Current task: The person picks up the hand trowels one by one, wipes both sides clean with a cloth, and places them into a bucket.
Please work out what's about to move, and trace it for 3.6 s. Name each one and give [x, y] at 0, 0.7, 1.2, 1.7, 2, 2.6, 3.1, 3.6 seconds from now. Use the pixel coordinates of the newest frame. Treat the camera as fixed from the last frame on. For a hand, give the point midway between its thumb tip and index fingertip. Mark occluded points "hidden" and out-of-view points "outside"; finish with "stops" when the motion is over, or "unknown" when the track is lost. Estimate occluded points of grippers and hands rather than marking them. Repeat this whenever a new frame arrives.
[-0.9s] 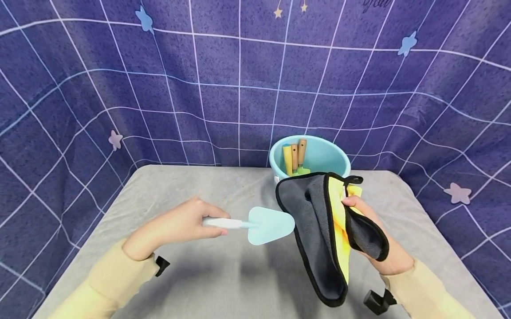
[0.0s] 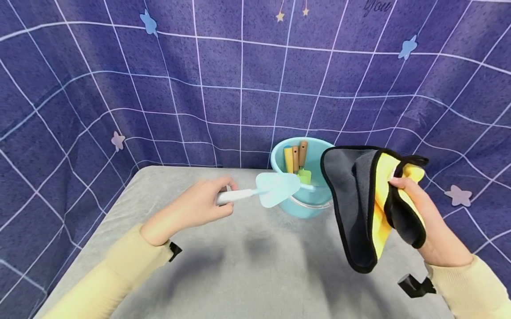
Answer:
light blue trowel with white handle: [262, 191] [291, 155] [302, 151] [307, 161] [307, 165] [306, 175] [300, 178] hidden
yellow and gray cloth: [371, 200] [381, 183] [386, 174] [381, 177] [377, 184] [364, 191] stops
left hand: [226, 200] [261, 163] [280, 154] [289, 159] [290, 163] [290, 170] [291, 177] [288, 177]

